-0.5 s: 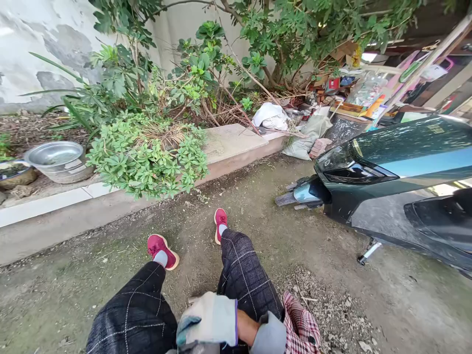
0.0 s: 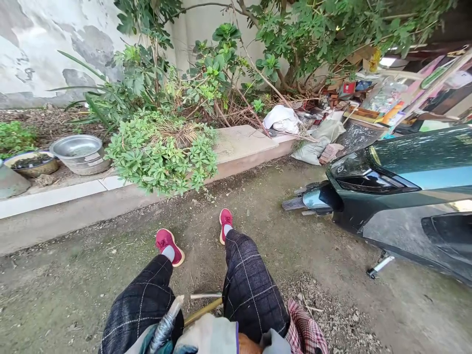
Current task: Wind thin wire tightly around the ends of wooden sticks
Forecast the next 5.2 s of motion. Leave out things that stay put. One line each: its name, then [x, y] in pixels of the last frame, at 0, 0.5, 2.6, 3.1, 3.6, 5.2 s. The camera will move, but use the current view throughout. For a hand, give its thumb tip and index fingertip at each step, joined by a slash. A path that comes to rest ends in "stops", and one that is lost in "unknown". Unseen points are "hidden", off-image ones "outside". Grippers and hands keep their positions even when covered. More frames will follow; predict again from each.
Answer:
wooden stick with wire coil: hidden outside [171, 337] [194, 351] [178, 335] hidden
right hand: [176, 347]/[177, 331] [194, 339]/[192, 346] [197, 345]/outside [200, 327]/[206, 333] [199, 335]/[196, 347] [199, 327]/[206, 328]

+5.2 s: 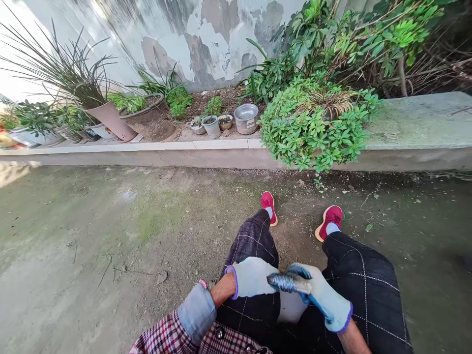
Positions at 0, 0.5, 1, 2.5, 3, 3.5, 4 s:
wooden stick with wire coil: hidden [268, 270] [264, 259] [267, 269] [270, 271] [269, 275] [268, 266]
right hand: [285, 278]/[289, 285] [288, 287]/[284, 290] [284, 276]/[281, 278] [286, 294]/[276, 290] [292, 289]/[282, 286] [290, 275]/[293, 282] [287, 284]/[278, 285]

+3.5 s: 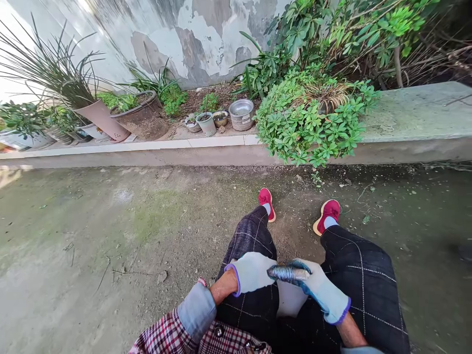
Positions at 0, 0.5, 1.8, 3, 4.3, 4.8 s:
left hand: [274, 278]/[269, 280] [274, 267]/[270, 271] [273, 273]/[270, 274] [274, 285]/[271, 283] [272, 275]/[273, 274] [275, 277]/[272, 277]
right hand: [289, 271]/[292, 278] [286, 280]/[278, 280] [284, 273]/[286, 281] [289, 272]/[289, 279] [297, 277]/[290, 279] [289, 269]/[291, 274]

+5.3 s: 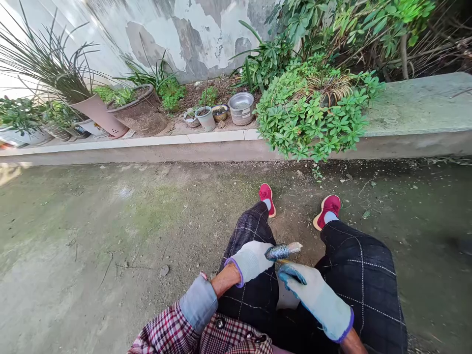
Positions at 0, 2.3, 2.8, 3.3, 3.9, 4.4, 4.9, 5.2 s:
wooden stick with wire coil: [265, 255] [258, 241] [265, 251] [272, 261] [264, 250] [266, 252] [271, 263] [265, 251]
left hand: [273, 259]/[272, 261] [271, 244]/[273, 243] unknown
right hand: [283, 275]/[278, 280] [291, 260]/[290, 261] [287, 267]/[282, 269] [308, 265]/[299, 257] [284, 263]/[278, 263] [286, 281]/[276, 274] [295, 255]/[294, 259] [286, 256]/[287, 263]

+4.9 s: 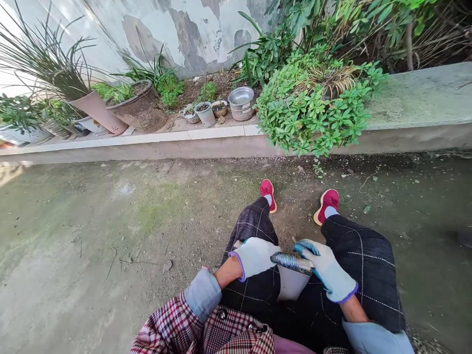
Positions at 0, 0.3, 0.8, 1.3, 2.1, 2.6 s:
wooden stick with wire coil: [272, 257] [266, 245] [266, 244] [272, 257] [268, 248] [268, 249]
left hand: [274, 261]/[272, 261] [273, 249]/[270, 252] [273, 246]/[270, 250] [273, 259]/[273, 258] [273, 250]/[271, 252] [270, 250]/[271, 251]
right hand: [295, 249]/[294, 253] [287, 250]/[288, 257] [282, 269]/[276, 265] [297, 250]/[292, 249] [283, 260]/[282, 266] [287, 270]/[279, 268]

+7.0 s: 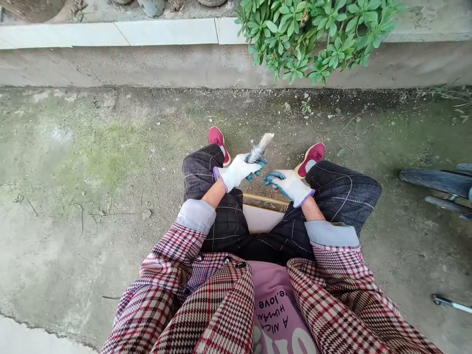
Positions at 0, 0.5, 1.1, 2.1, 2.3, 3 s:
wooden stick with wire coil: [249, 159] [227, 145] [189, 130] [146, 158] [139, 163] [176, 138]
short wooden peg holding wire: hidden hidden [286, 184] [309, 167] hidden hidden
left hand: [262, 167]/[264, 164] [242, 137]/[239, 139] [199, 117]/[198, 120] [149, 145]/[148, 147] [143, 150]/[143, 152] [197, 138]/[196, 137]
right hand: [267, 180]/[265, 181] [268, 184]/[271, 187] [298, 176]/[272, 167] [298, 153]/[304, 162] unknown

